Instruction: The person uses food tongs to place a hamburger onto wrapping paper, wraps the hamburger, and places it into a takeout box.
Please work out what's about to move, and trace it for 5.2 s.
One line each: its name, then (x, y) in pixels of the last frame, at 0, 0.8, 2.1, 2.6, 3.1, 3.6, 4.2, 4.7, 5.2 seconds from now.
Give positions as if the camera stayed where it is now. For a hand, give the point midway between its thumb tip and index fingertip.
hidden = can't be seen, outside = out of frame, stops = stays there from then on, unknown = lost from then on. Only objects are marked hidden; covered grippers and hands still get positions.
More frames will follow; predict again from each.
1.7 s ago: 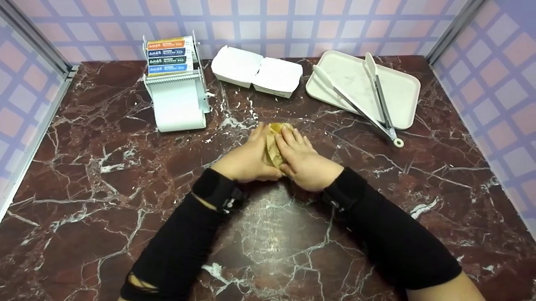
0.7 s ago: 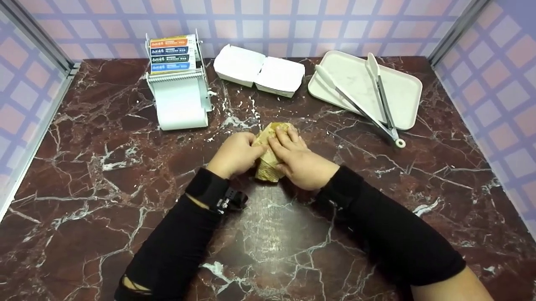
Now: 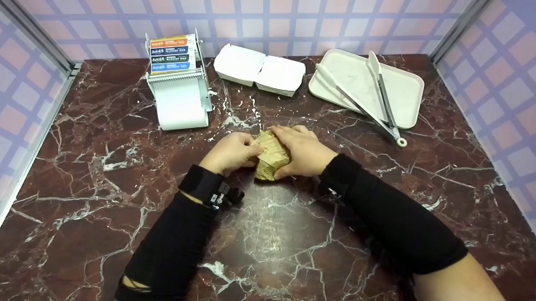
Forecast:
left hand: (257, 150) (257, 151) (272, 149) (274, 150) (258, 132) (161, 99) (159, 97) (168, 102) (169, 103)

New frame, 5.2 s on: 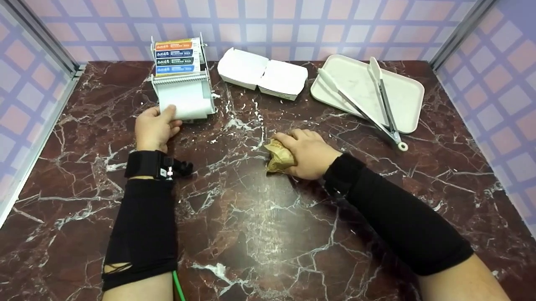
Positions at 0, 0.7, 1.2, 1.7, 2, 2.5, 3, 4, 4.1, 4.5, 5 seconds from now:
left hand: (173, 105) (173, 108) (172, 110) (172, 112) (171, 114) (162, 98) (166, 102) (151, 76) stops

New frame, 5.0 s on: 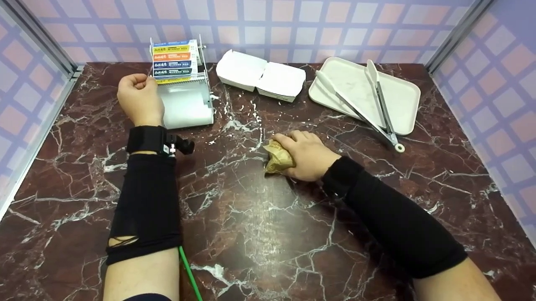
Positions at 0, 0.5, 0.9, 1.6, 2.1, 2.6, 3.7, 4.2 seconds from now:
yellow label sticker: (176, 80) (176, 81) (176, 81) (177, 82) (176, 80) (179, 78) (266, 127) (268, 148)
left hand: (147, 75) (149, 75) (154, 78) (154, 80) (152, 77) (162, 67) (244, 117) (249, 139)

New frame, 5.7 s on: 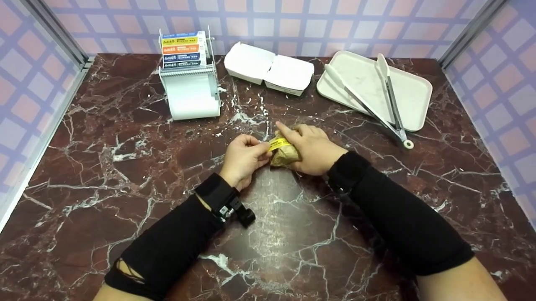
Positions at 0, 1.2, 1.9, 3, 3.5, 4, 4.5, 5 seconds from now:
hamburger wrapped in brown paper: (287, 150) (288, 151) (287, 151) (287, 152) (307, 141) (338, 134) stops
yellow label sticker: (280, 144) (283, 144) (281, 144) (282, 146) (302, 134) (336, 126) stops
left hand: (262, 142) (272, 150) (271, 147) (264, 133) (256, 125) (271, 106) (298, 93) (294, 97)
right hand: (278, 141) (279, 144) (277, 145) (278, 144) (298, 133) (333, 126) stops

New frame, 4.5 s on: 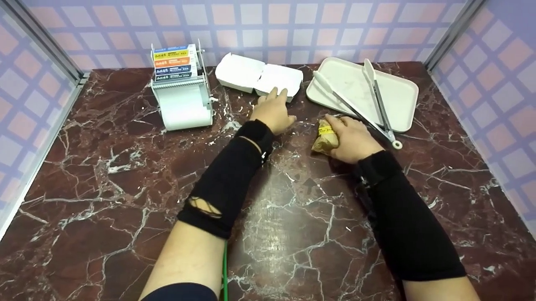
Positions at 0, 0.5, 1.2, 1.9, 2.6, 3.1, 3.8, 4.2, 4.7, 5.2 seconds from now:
hamburger wrapped in brown paper: (328, 137) (329, 137) (329, 138) (329, 138) (329, 138) (322, 127) (322, 126) (327, 127) (329, 122) (288, 136)
white clamshell takeout box: (259, 77) (259, 77) (265, 92) (268, 113) (268, 116) (270, 116) (264, 113) (261, 118) (269, 123) (278, 127)
yellow label sticker: (327, 130) (327, 130) (327, 130) (327, 130) (327, 130) (320, 121) (320, 121) (325, 120) (327, 116) (285, 129)
left hand: (288, 100) (284, 104) (261, 124) (254, 150) (253, 150) (252, 152) (239, 129) (221, 135) (273, 156) (268, 158)
right hand: (326, 131) (325, 131) (324, 130) (325, 131) (326, 131) (319, 122) (319, 122) (324, 121) (324, 117) (283, 128)

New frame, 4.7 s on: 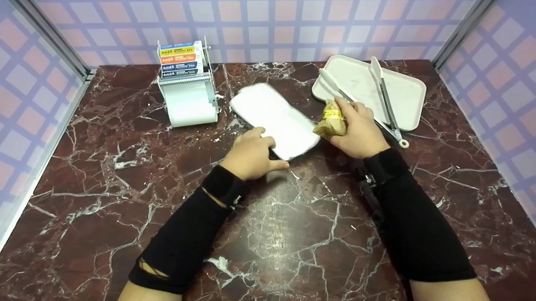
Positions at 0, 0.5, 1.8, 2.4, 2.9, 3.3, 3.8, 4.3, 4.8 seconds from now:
hamburger wrapped in brown paper: (335, 120) (294, 133) (283, 143) (283, 144) (282, 143) (284, 144) (286, 145) (286, 145) (279, 138)
yellow label sticker: (333, 114) (290, 127) (274, 135) (274, 136) (273, 136) (273, 135) (275, 136) (275, 136) hidden
left hand: (279, 153) (273, 156) (272, 141) (270, 138) (268, 137) (267, 136) (268, 137) (267, 138) (257, 136)
right hand: (330, 115) (289, 125) (287, 139) (284, 140) (284, 131) (298, 110) (306, 101) (299, 100) (293, 106)

